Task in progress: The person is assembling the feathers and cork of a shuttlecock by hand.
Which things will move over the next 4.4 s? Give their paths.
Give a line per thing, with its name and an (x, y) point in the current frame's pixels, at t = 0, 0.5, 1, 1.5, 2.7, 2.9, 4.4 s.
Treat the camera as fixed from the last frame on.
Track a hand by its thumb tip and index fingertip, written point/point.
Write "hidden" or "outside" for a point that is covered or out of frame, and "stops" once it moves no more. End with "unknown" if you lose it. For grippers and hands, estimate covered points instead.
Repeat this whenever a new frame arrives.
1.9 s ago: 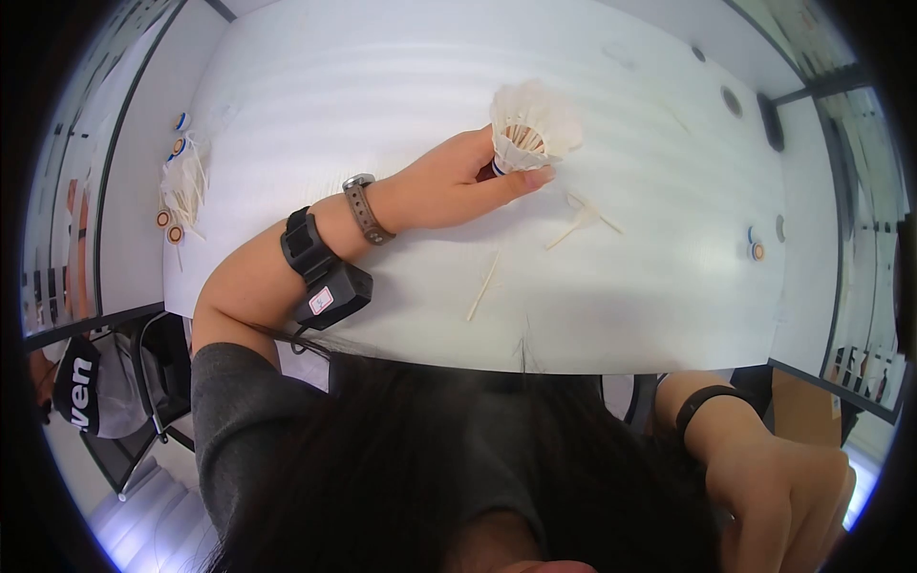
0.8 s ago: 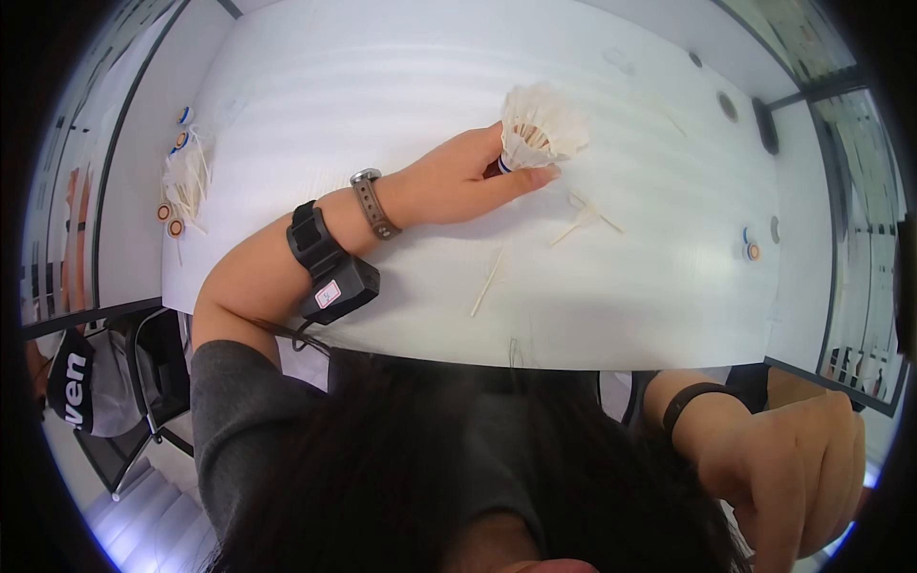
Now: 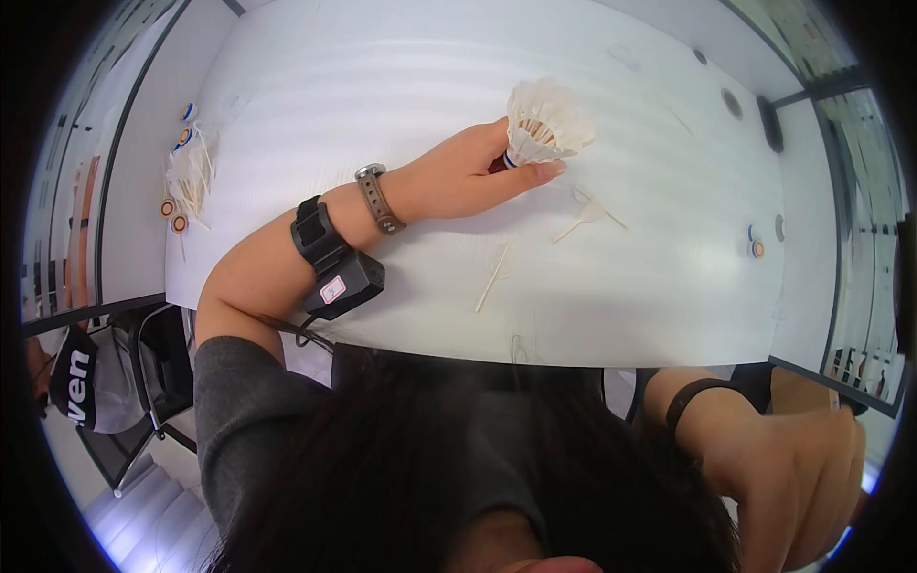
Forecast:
white feathered shuttlecock: (543, 126) (552, 152) (544, 177) (545, 180) (757, 144) (753, 150) (753, 150)
white feather: (491, 276) (491, 276) (491, 276) (491, 276) (491, 276) (491, 276) (528, 182)
left hand: (552, 173)/(552, 166) (546, 198)/(552, 175) (539, 225)/(543, 183) (551, 228)/(533, 197) (541, 184)/(567, 145) (545, 194)/(567, 159) (540, 204)/(579, 135)

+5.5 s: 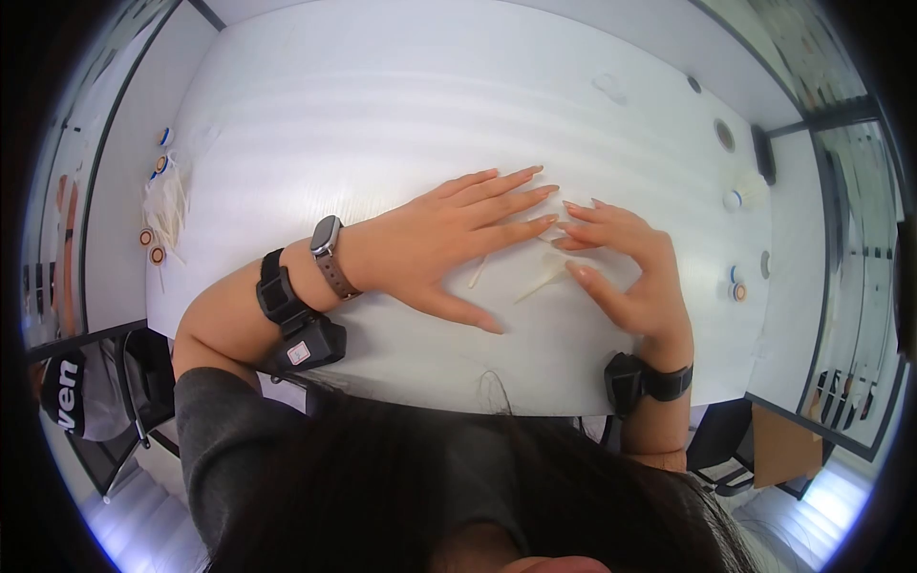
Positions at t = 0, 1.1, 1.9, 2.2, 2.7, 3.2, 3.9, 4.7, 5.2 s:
white cork with blue band: (738, 291) (738, 291) (664, 270) (488, 272) (476, 237) (476, 227) (467, 183) stops
white plastic shuttlecock frame: (610, 87) (610, 87) (610, 87) (610, 87) (610, 87) (610, 87) (607, 133) (615, 155) (593, 155)
white feather: (560, 218) (535, 237) stops
left hand: (492, 327)/(558, 226) (512, 291)/(556, 204) (511, 301)/(566, 209) (508, 302)/(568, 225) (502, 251)/(529, 196) (491, 240)/(502, 202) (491, 199)/(503, 141) (486, 173)/(505, 161) (477, 182)/(482, 149)
right hand: (574, 268)/(570, 236) (723, 297)/(759, 283) (663, 282)/(682, 233) (506, 282)/(550, 136) (560, 188)/(578, 131) (610, 133)/(626, 93) (602, 141)/(611, 139) (609, 147)/(622, 151) (599, 164)/(601, 165)

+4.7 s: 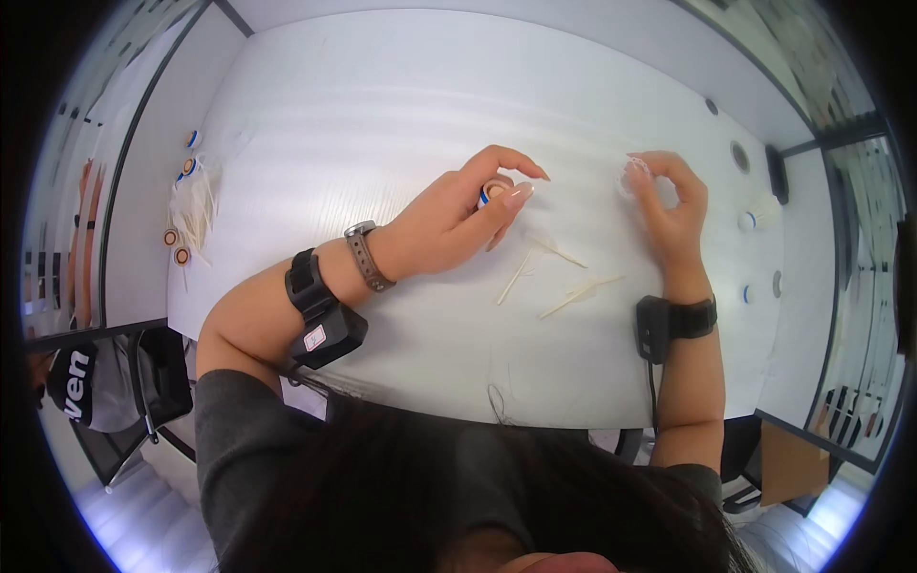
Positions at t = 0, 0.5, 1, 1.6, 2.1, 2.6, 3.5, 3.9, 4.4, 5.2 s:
white cork with blue band: (494, 193) (497, 198) (508, 213) (512, 243) (512, 235) (513, 240) (506, 275) (501, 286) (513, 270) (493, 186)
white plastic shuttlecock frame: (635, 178) (615, 179) (585, 238) (556, 248) (550, 248) (552, 257) (547, 284) (541, 293) (554, 284) (510, 213)
left hand: (515, 195)/(532, 183) (506, 202)/(512, 171) (523, 232)/(512, 203) (528, 281)/(519, 240) (524, 269)/(516, 227) (527, 276)/(501, 227) (518, 323)/(488, 261) (509, 337)/(470, 268) (524, 302)/(507, 257) (496, 206)/(525, 160)
right hand: (629, 170)/(641, 174) (620, 187)/(622, 189) (587, 228)/(573, 219) (563, 237)/(551, 227) (560, 238)/(548, 236) (560, 246)/(545, 242) (539, 278)/(537, 275) (532, 291)/(530, 289) (552, 279)/(538, 254) (597, 296)/(600, 281)

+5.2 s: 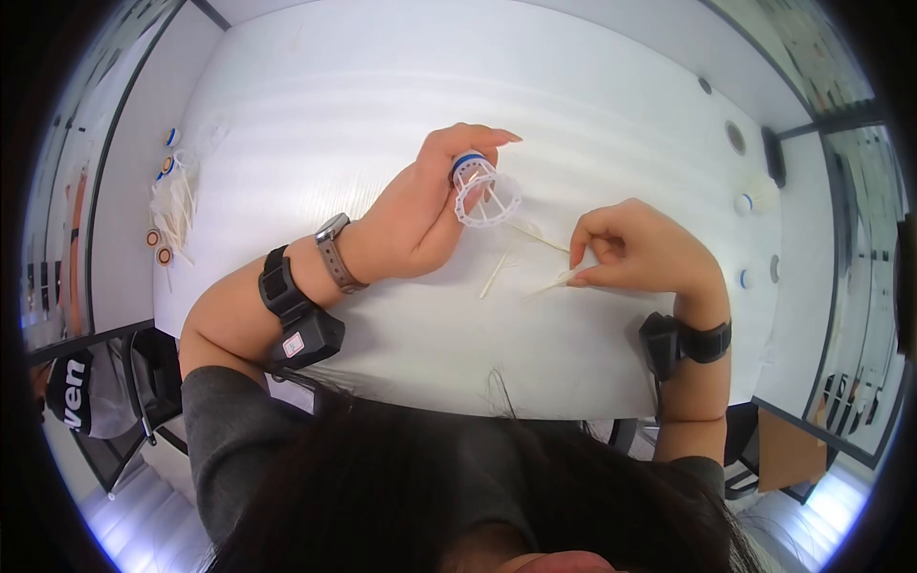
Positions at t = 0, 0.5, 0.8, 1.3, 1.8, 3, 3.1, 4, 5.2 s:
white cork with blue band: (468, 168) (467, 186) (464, 174) (465, 184) (458, 166) (492, 237) (493, 234) (495, 236) (493, 224)
white plastic shuttlecock frame: (486, 196) (490, 203) (481, 190) (490, 202) (489, 187) (510, 274) (512, 270) (515, 270) (518, 254)
white feather: (560, 281) (557, 227) (551, 195) (535, 208) (540, 208) (554, 252) (553, 252) (561, 258) (560, 238)
white feather: (592, 269) (580, 275) (574, 268) (521, 286) stops
left hand: (473, 189)/(502, 139) (484, 201)/(501, 183) (484, 183)/(490, 178) (482, 198)/(499, 192) (480, 186)/(491, 139) (506, 279)/(534, 240) (504, 273)/(530, 238) (505, 265)/(523, 243) (497, 252)/(509, 228)
right hand: (586, 283)/(589, 266) (570, 238)/(583, 242) (563, 219)/(577, 227) (552, 221)/(556, 240) (559, 224)/(578, 253) (559, 307)/(563, 305) (558, 306)/(564, 304) (584, 271)/(597, 271) (565, 251)/(577, 266)

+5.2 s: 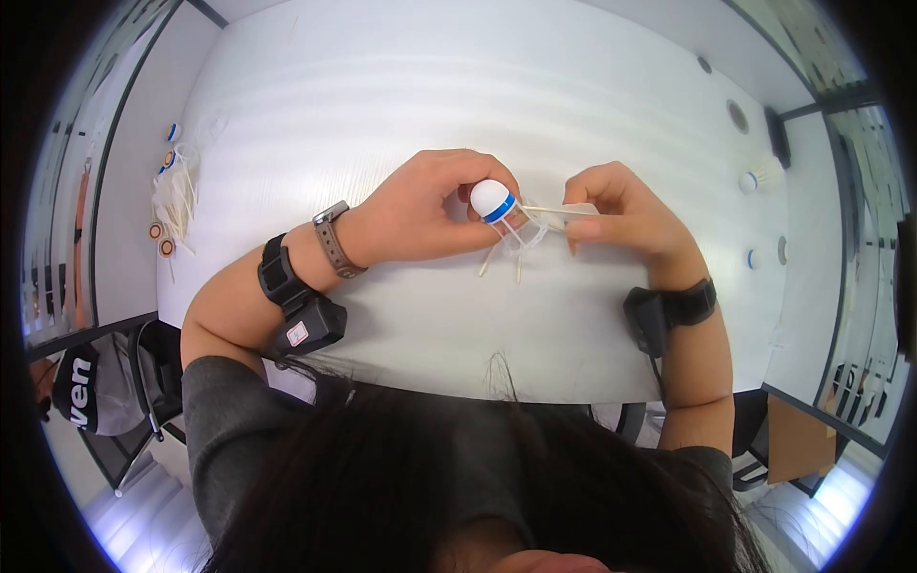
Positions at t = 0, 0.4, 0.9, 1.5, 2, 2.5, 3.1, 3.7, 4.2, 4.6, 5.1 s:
white cork with blue band: (491, 199) (487, 190) (482, 183) (484, 206) (484, 206) (482, 200) (481, 190) (484, 184) (484, 182) (476, 170) (448, 165)
white plastic shuttlecock frame: (517, 229) (515, 220) (514, 211) (518, 231) (512, 234) (505, 230) (504, 224) (504, 217) (505, 212) (503, 201) (477, 190)
white feather: (560, 212) (564, 198) (556, 180) (547, 205) (549, 203) (564, 209) (540, 198) (557, 173) (566, 170) (568, 161) (557, 175)
left hand: (496, 228)/(508, 203) (496, 217)/(503, 197) (499, 208)/(501, 188) (494, 230)/(505, 209) (497, 225)/(502, 210) (496, 217)/(498, 203) (502, 208)/(501, 193) (496, 199)/(507, 183) (482, 193)/(506, 176) (498, 184)/(509, 151) (471, 175)/(484, 181)
right hand: (565, 223)/(579, 240) (577, 211)/(579, 239) (601, 200)/(610, 238) (554, 188)/(580, 226) (561, 181)/(586, 217) (548, 229)/(546, 200) (546, 192)/(552, 202) (568, 163)/(553, 168) (563, 176)/(548, 167) (571, 160)/(549, 159) (560, 179)/(540, 170)

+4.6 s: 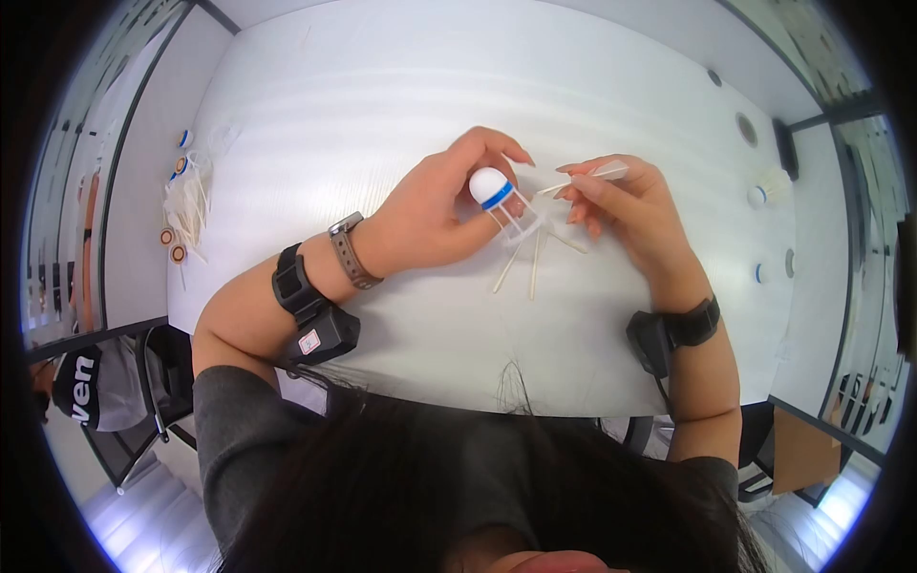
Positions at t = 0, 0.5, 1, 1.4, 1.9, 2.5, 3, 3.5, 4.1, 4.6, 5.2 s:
white cork with blue band: (490, 188) (462, 182) (467, 186) (475, 187) (472, 194) (473, 188) (472, 197) (473, 207) (469, 216) hidden hidden
white plastic shuttlecock frame: (516, 219) (490, 207) (494, 210) (507, 205) (507, 201) (505, 194) (506, 198) (505, 197) (496, 206) (490, 213) (508, 201)
white feather: (580, 179) (569, 193) (570, 198) (568, 190) (571, 182) (576, 173) (575, 173) (571, 179) (562, 183) (552, 203) (554, 198)
left hand: (511, 202)/(522, 169) (485, 192)/(498, 199) (488, 196)/(482, 205) (488, 196)/(485, 203) (516, 235)/(486, 207) (517, 225)/(490, 201) (522, 229)/(498, 210) (516, 219)/(529, 182) (506, 226)/(534, 162) (496, 234)/(521, 172) (519, 233)/(524, 178)
right hand: (583, 178)/(561, 176) (573, 198)/(552, 188) (570, 202)/(551, 195) (571, 190)/(549, 181) (577, 178)/(551, 169) (582, 169)/(555, 161) (577, 174)/(554, 163) (577, 181)/(552, 167) (563, 186)/(550, 179) (551, 206)/(540, 194) (551, 205)/(547, 198)

